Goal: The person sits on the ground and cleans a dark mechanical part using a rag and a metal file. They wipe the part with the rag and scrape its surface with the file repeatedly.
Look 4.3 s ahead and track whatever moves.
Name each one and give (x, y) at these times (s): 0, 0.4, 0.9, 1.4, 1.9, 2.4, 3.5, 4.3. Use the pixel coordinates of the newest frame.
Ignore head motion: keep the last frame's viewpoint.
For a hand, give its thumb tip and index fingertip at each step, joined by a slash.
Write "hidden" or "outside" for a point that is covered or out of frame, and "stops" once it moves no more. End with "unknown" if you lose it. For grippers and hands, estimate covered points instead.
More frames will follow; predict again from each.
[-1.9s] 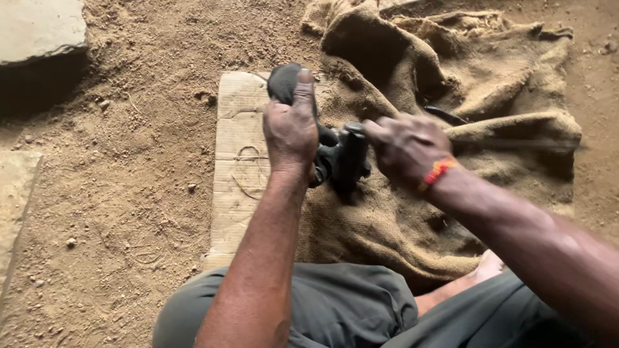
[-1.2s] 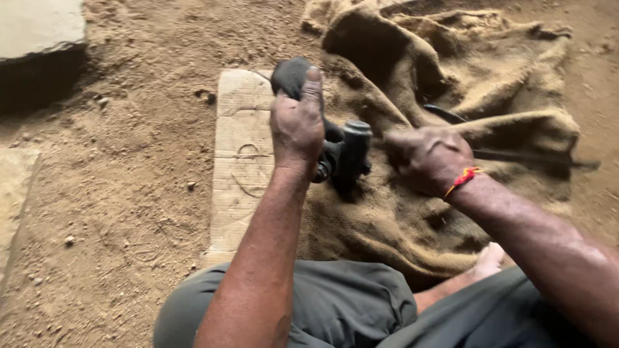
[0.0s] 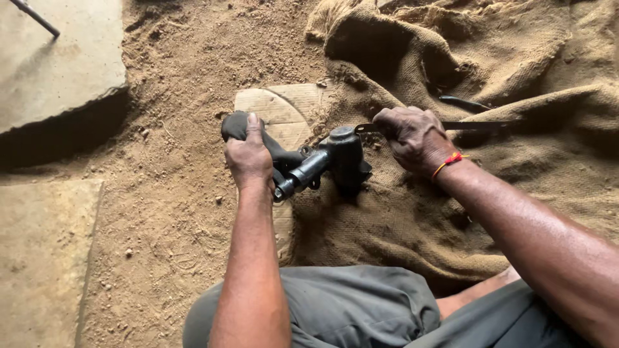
dark metal mechanical part: (329, 160) (329, 161) (328, 158) (329, 156) (320, 156) (311, 161) (315, 158) (318, 160)
dark rag: (241, 129) (242, 128) (241, 124) (243, 122) (249, 105) (253, 100) (262, 95) (267, 92)
long flat metal file: (445, 126) (431, 118) (427, 115) (423, 124) (433, 126) (414, 145) (433, 146) (430, 79)
left hand: (251, 116)/(262, 130) (251, 115)/(266, 132) (253, 114)/(265, 130) (255, 112)/(268, 123) (260, 98)/(278, 114) (269, 91)/(285, 115) (281, 90)/(293, 104) (285, 89)/(302, 110)
right hand: (385, 124)/(376, 127) (368, 128)/(361, 133) (378, 121)/(366, 126) (377, 125)/(370, 125) (351, 140)/(350, 135) (342, 129)/(338, 133) (356, 146)/(346, 134) (344, 124)/(348, 124)

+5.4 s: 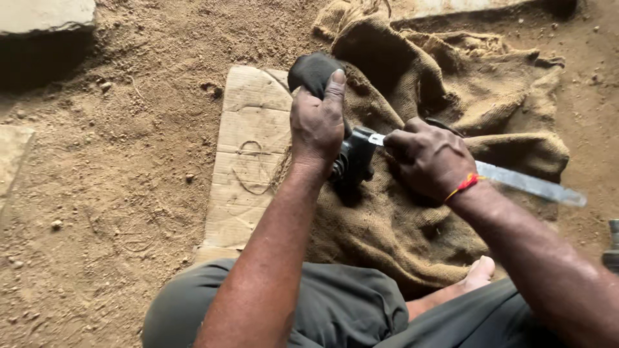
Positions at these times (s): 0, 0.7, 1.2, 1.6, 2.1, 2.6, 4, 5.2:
dark rag: (312, 73) (320, 73) (316, 76) (315, 76) (317, 75) (320, 71) (299, 82) (288, 84)
long flat metal file: (480, 169) (474, 142) (482, 132) (475, 164) (456, 136) (460, 148) (444, 203) (446, 152)
left hand: (338, 73)/(338, 99) (347, 71)/(348, 97) (342, 73)/(346, 98) (340, 76)/(341, 104) (342, 76)/(342, 94) (342, 74)/(344, 95) (324, 75)/(333, 95) (316, 78)/(325, 106)
right hand: (389, 157)/(391, 146) (379, 134)/(382, 134) (391, 138)/(380, 131) (392, 137)/(390, 129) (366, 130)/(367, 128) (378, 132)/(373, 129) (376, 160)/(379, 155) (361, 139)/(360, 141)

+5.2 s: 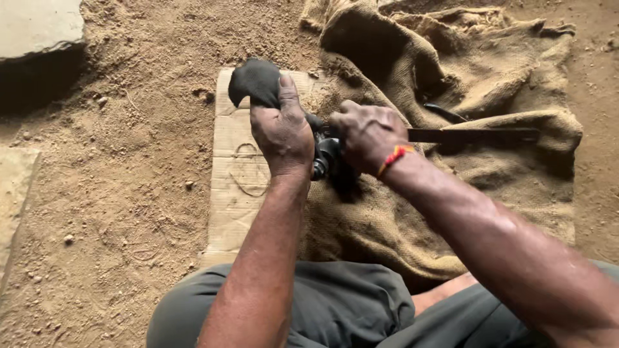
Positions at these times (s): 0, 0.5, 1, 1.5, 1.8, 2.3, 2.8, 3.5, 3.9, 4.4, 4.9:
dark metal mechanical part: (333, 156) (330, 152) (335, 150) (335, 148) (333, 149) (336, 147) (340, 153) (329, 159) (327, 158) (361, 155) (364, 156)
dark rag: (256, 83) (257, 81) (261, 77) (263, 79) (263, 78) (258, 82) (255, 88) (225, 124) (231, 140) (276, 125) (290, 117)
long flat metal file: (430, 135) (435, 136) (441, 133) (446, 150) (427, 108) (458, 149) (449, 145) (442, 144) (441, 139) (470, 133) (456, 157)
left hand: (283, 75)/(298, 101) (283, 75)/(287, 83) (290, 75)/(294, 88) (292, 74)/(294, 88) (292, 72)/(298, 87) (283, 82)/(287, 92) (282, 83)/(286, 97) (252, 119)/(245, 135) (263, 129)/(252, 146) (304, 125)/(293, 129) (314, 117)/(306, 127)
right hand: (343, 131)/(343, 133) (332, 129)/(331, 126) (345, 132)/(344, 127) (376, 128)/(363, 122) (345, 126)/(341, 121) (389, 127)/(382, 128) (385, 131)/(377, 125) (400, 121)/(394, 123) (413, 108)/(406, 110) (432, 119)/(415, 119) (417, 152)/(417, 148)

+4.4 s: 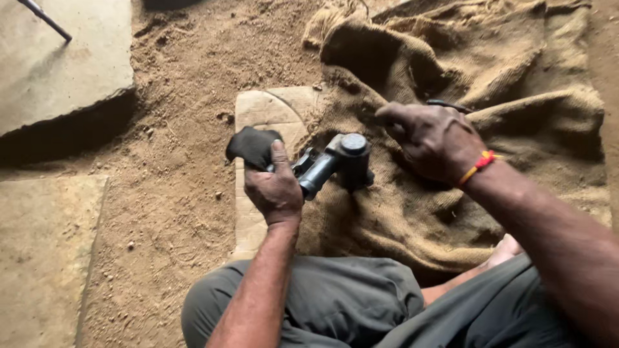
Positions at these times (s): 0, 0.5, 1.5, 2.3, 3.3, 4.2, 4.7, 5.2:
dark rag: (253, 146) (264, 138) (285, 131) (276, 126) (280, 126) (277, 126) stops
long flat metal file: (435, 130) (427, 155) (481, 105) (474, 130) (461, 129) (463, 129) (456, 124) (451, 126)
left hand: (276, 143)/(272, 147) (280, 136)/(284, 143) (304, 136)/(305, 138) (287, 134)/(292, 139) (292, 133)/(295, 137) (288, 130)/(293, 136) (288, 128)/(293, 134) (286, 127)/(290, 131)
right hand: (394, 122)/(382, 124) (388, 154)/(389, 150) (403, 144)/(406, 145) (389, 150)/(397, 149) (373, 151)/(381, 151) (379, 147)/(390, 154) (376, 146)/(387, 152) (372, 149)/(383, 154)

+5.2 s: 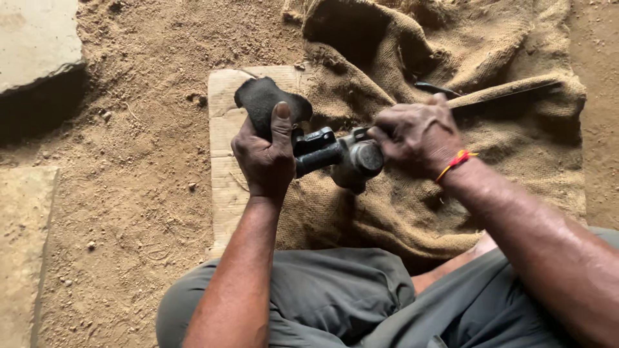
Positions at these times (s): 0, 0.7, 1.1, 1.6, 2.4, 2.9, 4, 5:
dark rag: (268, 102) (270, 104) (271, 101) (276, 102) (281, 105) (276, 106) (262, 110) (261, 108)
long flat metal file: (458, 107) (452, 109) (463, 104) (465, 110) (440, 115) (457, 125) (457, 152) (446, 152)
left hand: (284, 105)/(285, 111) (285, 107)/(290, 114) (286, 109)/(289, 116) (293, 109)/(295, 113) (299, 114)/(302, 118) (289, 113)/(293, 118) (274, 113)/(276, 116) (270, 116)/(273, 120)
right hand: (372, 132)/(383, 138) (373, 130)/(385, 138) (380, 130)/(388, 135) (382, 132)/(390, 138) (370, 155)/(374, 151) (376, 149)/(382, 145) (396, 137)/(399, 137) (382, 146)/(388, 149)

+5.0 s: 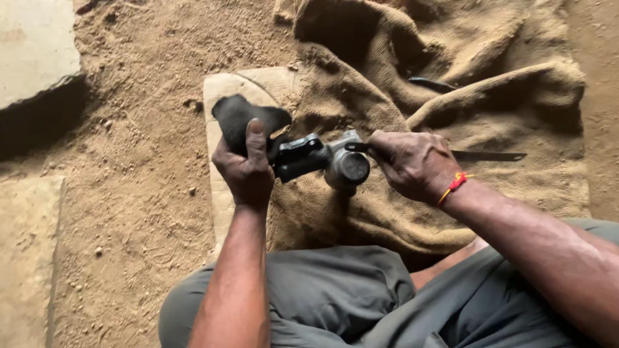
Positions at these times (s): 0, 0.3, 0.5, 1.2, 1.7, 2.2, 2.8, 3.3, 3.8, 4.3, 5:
dark metal mechanical part: (328, 159) (326, 159) (327, 158) (324, 151) (316, 150) (308, 156) (322, 159) (321, 154) (310, 147) (315, 142) (310, 152)
dark rag: (246, 118) (244, 118) (242, 122) (236, 114) (229, 118) (224, 129) (236, 122) (232, 112) (232, 124) (222, 109) (302, 134)
long flat metal file: (435, 153) (432, 161) (435, 163) (406, 172) (399, 170) (392, 161) (442, 144) (425, 139) (463, 146) (443, 140) (443, 140)
left hand: (255, 126)/(259, 129) (250, 127)/(253, 128) (252, 124)/(253, 121) (237, 118)/(241, 117) (221, 118)/(227, 116) (219, 124)/(228, 122) (234, 118)/(238, 113) (234, 112)/(246, 113) (213, 111)/(240, 114) (217, 103)/(241, 104) (292, 160)/(280, 144)
right hand: (370, 150)/(377, 152) (370, 150)/(376, 152) (375, 143)/(383, 144) (367, 148)/(377, 149) (368, 146)/(375, 149) (365, 141)/(371, 145) (377, 137)/(377, 138) (386, 119)/(393, 116) (390, 142)/(399, 122) (330, 158)/(354, 128) (324, 169)/(341, 132)

